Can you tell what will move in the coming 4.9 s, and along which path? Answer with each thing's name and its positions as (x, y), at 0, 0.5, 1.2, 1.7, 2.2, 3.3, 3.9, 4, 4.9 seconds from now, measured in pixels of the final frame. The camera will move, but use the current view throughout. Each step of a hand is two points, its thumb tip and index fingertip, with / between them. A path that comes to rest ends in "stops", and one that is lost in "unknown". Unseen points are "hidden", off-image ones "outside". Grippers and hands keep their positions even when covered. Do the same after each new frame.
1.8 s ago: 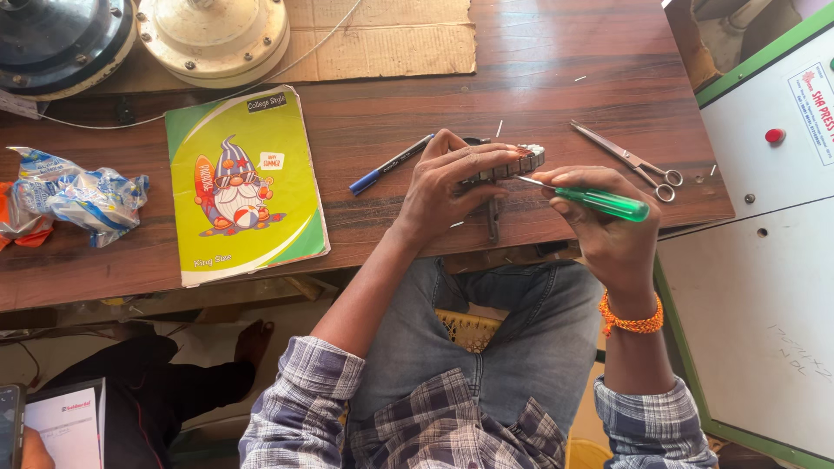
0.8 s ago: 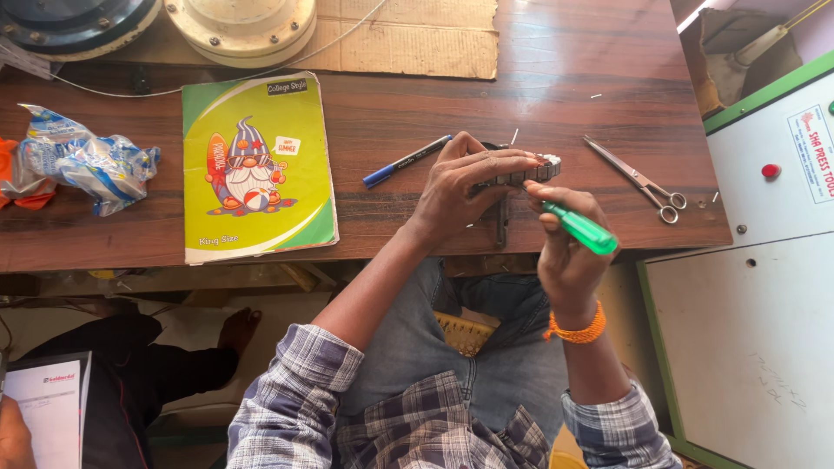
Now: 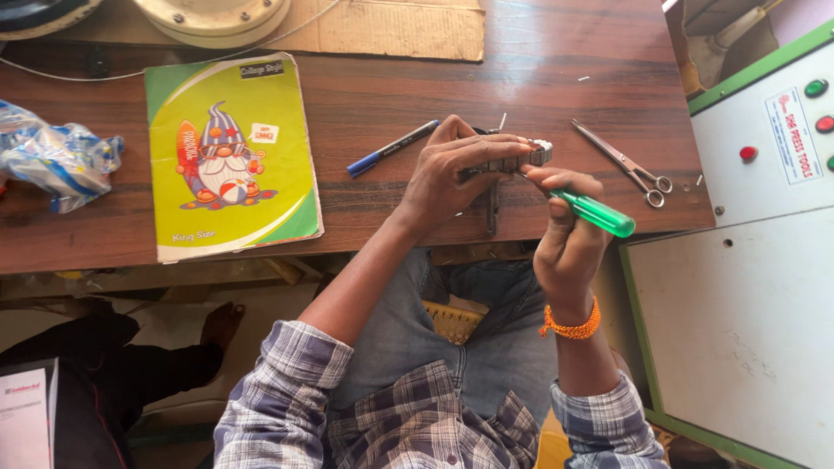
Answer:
green-handled screwdriver: (589, 210) (658, 221) (557, 237) (599, 221) (576, 222) (593, 200) (624, 182) (613, 179) (556, 222)
left hand: (507, 183)/(528, 145) (514, 186)/(531, 149) (507, 186)/(523, 150) (512, 185)/(527, 147) (513, 186)/(529, 149) (509, 186)/(526, 151) (504, 182)/(522, 146) (500, 182)/(517, 146) (490, 180)/(503, 147)
right hand: (555, 195)/(545, 181) (634, 222)/(625, 191) (533, 221)/(533, 195) (567, 213)/(573, 183) (547, 205)/(551, 182) (562, 197)/(555, 177) (617, 185)/(603, 164) (609, 183)/(593, 159) (538, 202)/(535, 184)

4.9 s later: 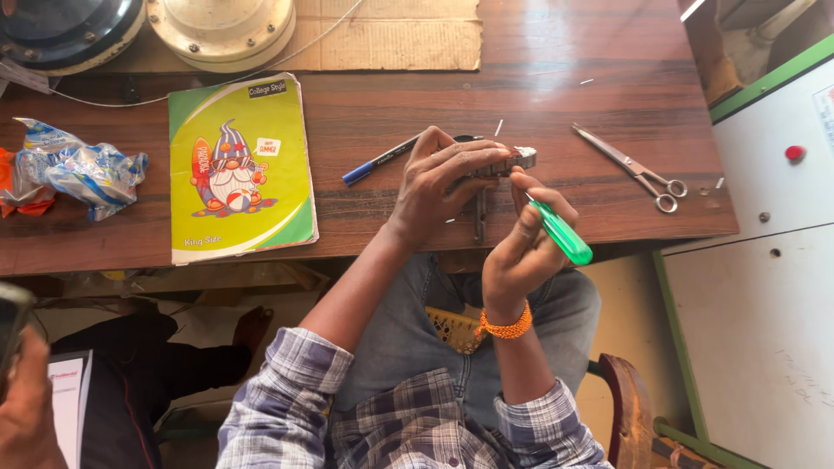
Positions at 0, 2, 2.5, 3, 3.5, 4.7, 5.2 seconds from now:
green-handled screwdriver: (556, 228) (563, 166) (568, 157) stops
left hand: (493, 187)/(502, 154) (425, 99)/(433, 71) (386, 200)/(391, 191) (54, 259)/(24, 238) outside (196, 325)/(161, 319) (267, 301)/(243, 293)
right hand: (536, 208)/(535, 190) (585, 130)/(585, 121) (591, 154)/(595, 153) (597, 149)/(601, 151) (588, 156)/(592, 158) (578, 170)/(579, 170) (583, 166)/(584, 166)

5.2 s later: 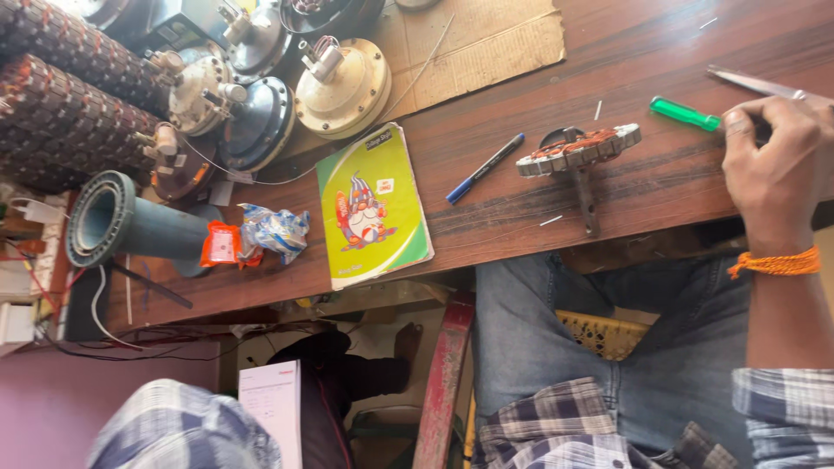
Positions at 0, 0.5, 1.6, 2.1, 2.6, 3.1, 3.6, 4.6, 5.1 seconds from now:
left hand: (414, 316)/(395, 311) (429, 306)/(412, 302) (430, 309)/(418, 303) (330, 373)/(286, 367) (602, 173)/(594, 123) (595, 160)/(585, 123) (606, 154)/(598, 117) (620, 111)/outside (585, 120)/outside
right hand: (738, 118)/(739, 118) (736, 115)/(733, 113) (747, 106)/(743, 107) (709, 138)/(699, 140) (626, 172)/(629, 166) (661, 183)/(634, 184) (645, 146)/(649, 138) (610, 89)/(627, 80) (593, 161)/(598, 168)

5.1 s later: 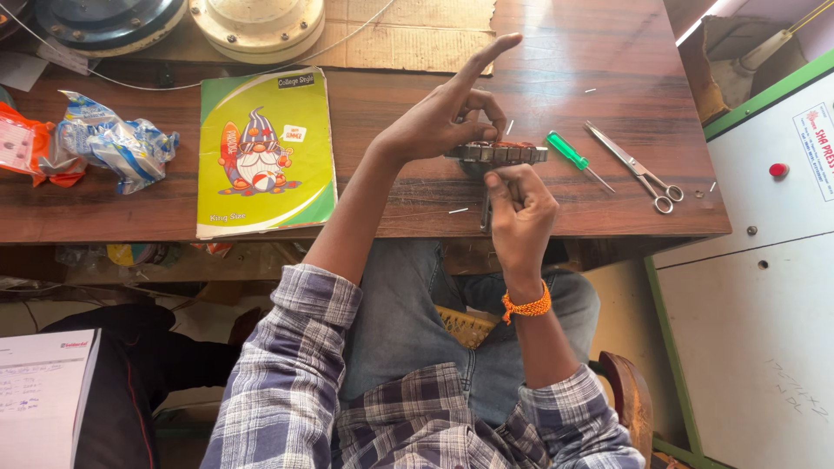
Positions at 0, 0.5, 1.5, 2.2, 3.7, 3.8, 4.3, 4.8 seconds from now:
left hand: (494, 134)/(521, 26) (518, 174)/(523, 133) (529, 171)/(521, 142) (515, 141)/(518, 34) (518, 171)/(518, 137) (516, 172)/(516, 137) (529, 145)/(509, 102) (499, 144)/(507, 48)
right hand: (490, 173)/(492, 181) (547, 183)/(547, 179) (531, 124)/(542, 128) (522, 134)/(535, 136) (540, 139)/(546, 137) (535, 133)/(541, 131) (518, 118)/(529, 115) (512, 155)/(519, 154)

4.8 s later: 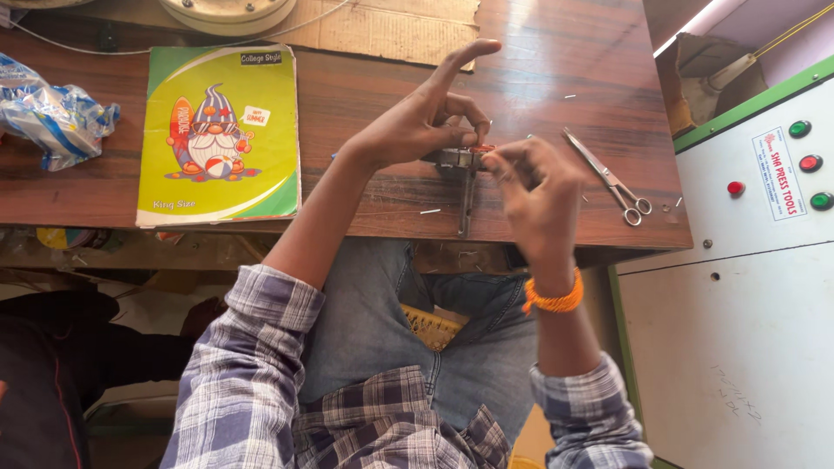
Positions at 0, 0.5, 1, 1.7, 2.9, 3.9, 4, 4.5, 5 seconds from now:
copper-wound fan stator on shaft: (467, 159) (479, 155) (476, 157) (487, 156) (479, 162) (474, 160) (468, 160) (483, 160) (485, 159)
left hand: (476, 144)/(490, 45) (483, 166)/(496, 101) (487, 174)/(493, 134) (501, 137)/(481, 58) (490, 177)/(496, 144) (493, 146)/(500, 49) (476, 146)/(490, 52) (500, 184)/(513, 126) (505, 177)/(501, 142)
right hand: (488, 156)/(495, 156) (487, 191)/(487, 196) (531, 161)/(535, 163) (496, 119)/(505, 116) (525, 181)/(529, 179) (501, 134)/(514, 136) (489, 158)/(499, 161) (505, 193)/(507, 196) (518, 140)/(529, 142)

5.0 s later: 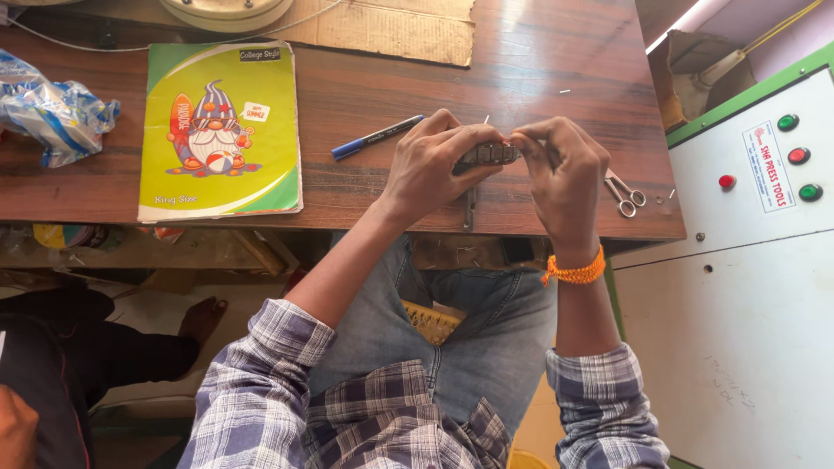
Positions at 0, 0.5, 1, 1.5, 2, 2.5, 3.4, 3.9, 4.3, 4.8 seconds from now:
left hand: (502, 171)/(498, 137) (515, 136)/(489, 50) (484, 142)/(491, 43) (493, 173)/(502, 119) (483, 172)/(483, 141) (494, 173)/(497, 140) (503, 133)/(492, 66) (481, 133)/(494, 68) (488, 134)/(501, 95) (503, 171)/(504, 136)
right hand: (515, 135)/(526, 136) (499, 114)/(511, 111) (475, 170)/(482, 177) (511, 185)/(510, 186) (506, 145)/(513, 145) (508, 127)/(514, 127) (500, 109)/(513, 109) (478, 163)/(484, 170) (470, 178)/(473, 191) (525, 183)/(528, 182)

